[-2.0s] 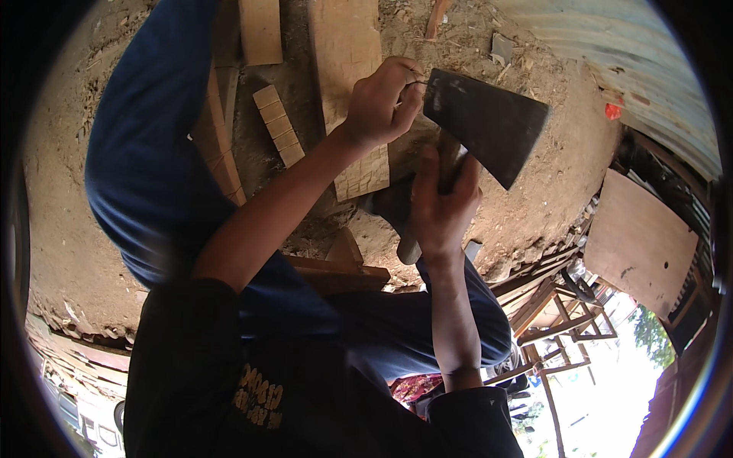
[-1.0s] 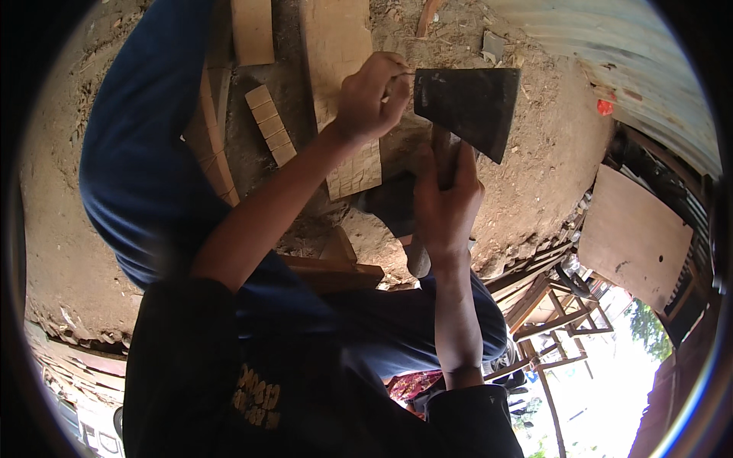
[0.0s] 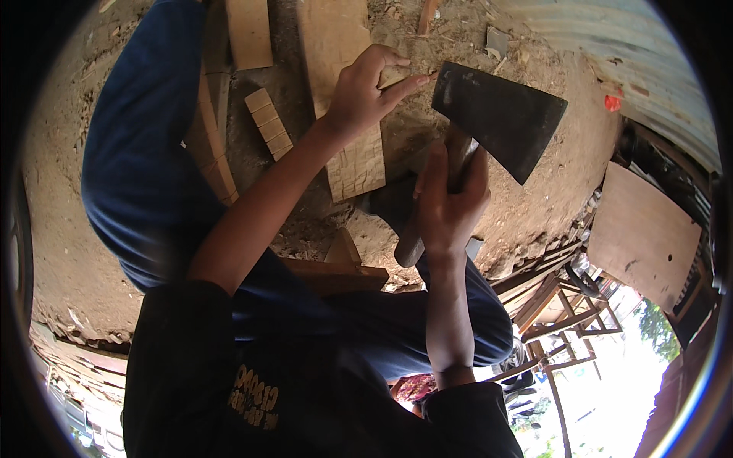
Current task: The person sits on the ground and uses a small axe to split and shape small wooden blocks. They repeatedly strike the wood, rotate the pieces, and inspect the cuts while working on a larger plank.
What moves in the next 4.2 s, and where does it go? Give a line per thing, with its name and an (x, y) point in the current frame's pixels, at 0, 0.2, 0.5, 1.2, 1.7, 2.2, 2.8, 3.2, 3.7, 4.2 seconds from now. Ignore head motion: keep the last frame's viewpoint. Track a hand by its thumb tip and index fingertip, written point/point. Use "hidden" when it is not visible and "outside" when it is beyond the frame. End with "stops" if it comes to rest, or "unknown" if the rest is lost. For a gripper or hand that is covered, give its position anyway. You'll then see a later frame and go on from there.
small axe with wooden handle: (467, 133) (454, 126) (454, 118) (415, 170) (390, 162) (426, 168) stops
small square wooden block: (395, 77) (394, 74) (388, 65) (363, 84) (338, 93) (333, 90) (335, 84) (339, 94) stops
thin metal nail: hidden hidden hidden hidden hidden hidden hidden hidden (403, 104) (354, 104)
left hand: (422, 84)/(397, 63) (421, 78)/(399, 58) (413, 64)/(389, 45) (370, 97)/(362, 72) (348, 109)/(350, 69) (337, 109)/(344, 77) (341, 102)/(348, 69) (341, 109)/(356, 82) (337, 110)/(354, 86) (333, 106)/(355, 88)
right hand: (434, 146)/(443, 142) (421, 138)/(434, 133) (420, 126)/(441, 116) (404, 172)/(402, 183) (388, 168)/(385, 178) (391, 70)/(386, 70) (372, 58)/(375, 62) (385, 63)/(386, 65) (412, 103)/(402, 97) (363, 103)/(358, 99)

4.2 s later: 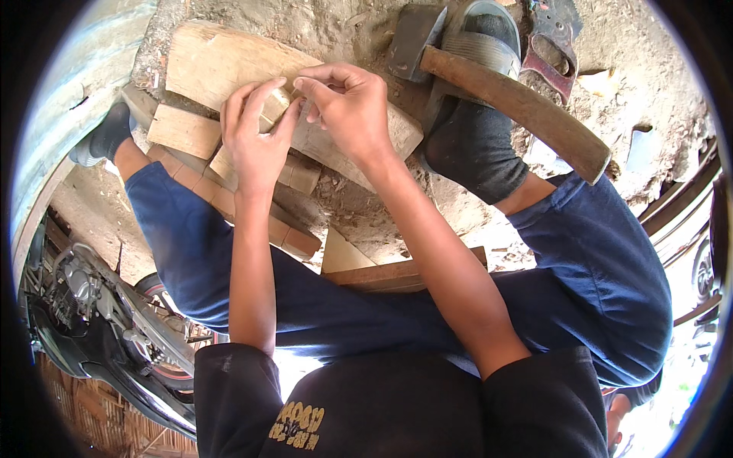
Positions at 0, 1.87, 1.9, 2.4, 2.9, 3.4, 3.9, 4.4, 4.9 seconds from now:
small axe with wooden handle: (470, 78) (470, 78) (470, 78) (470, 78) (458, 53) (432, 91) (355, 105) (361, 105) (362, 104)
small square wooden block: (275, 105) (290, 100) (289, 100) (290, 94) (298, 86) (303, 83) (302, 84) (299, 86) (295, 84)
thin metal nail: (297, 92) (294, 88) (294, 88) (300, 79) (306, 74) stops
left hand: (293, 105)/(280, 78) (301, 92)/(287, 82) (301, 92)/(288, 84) (302, 87)/(293, 83) (305, 82)/(298, 81) (308, 77)/(300, 75) (311, 83)/(300, 77) stops
right hand: (300, 82)/(298, 80) (296, 82)/(294, 73) (297, 82)/(295, 72) (311, 75)/(310, 58) (474, 67)/(482, 51) (415, 111)/(430, 106) (353, 146)/(375, 112) (354, 143)/(379, 117) (360, 139)/(381, 115)

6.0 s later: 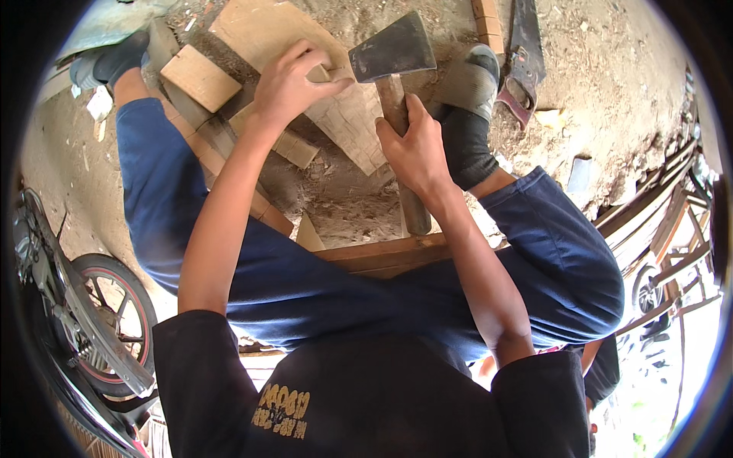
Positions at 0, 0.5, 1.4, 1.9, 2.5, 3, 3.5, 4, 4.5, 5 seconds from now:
small axe with wooden handle: (391, 92) (406, 89) (425, 123) stops
small square wooden block: (318, 74) (310, 84) (299, 105) (317, 88) (309, 82) (324, 86) (326, 88) (325, 89) (325, 90) (320, 87)
thin metal nail: hidden hidden hidden hidden hidden hidden (343, 60) (336, 60) (332, 63) (323, 76)
left hand: (345, 78)/(326, 65) (340, 94)/(315, 68) (318, 112)/(305, 81) (322, 98)/(328, 68) (335, 82)/(302, 68) (350, 81)/(318, 66) (342, 84)/(319, 71) (325, 87)/(316, 74) (330, 87)/(321, 74) (329, 82)/(320, 79)
right hand: (381, 120)/(396, 112) (398, 106)/(408, 107) (343, 29)/(343, 29) (332, 30)/(331, 31) (344, 34)/(339, 29) (345, 33)/(347, 29) (358, 58)/(345, 54) (350, 62)/(338, 57) (345, 61)/(334, 56) (342, 72)/(331, 65)

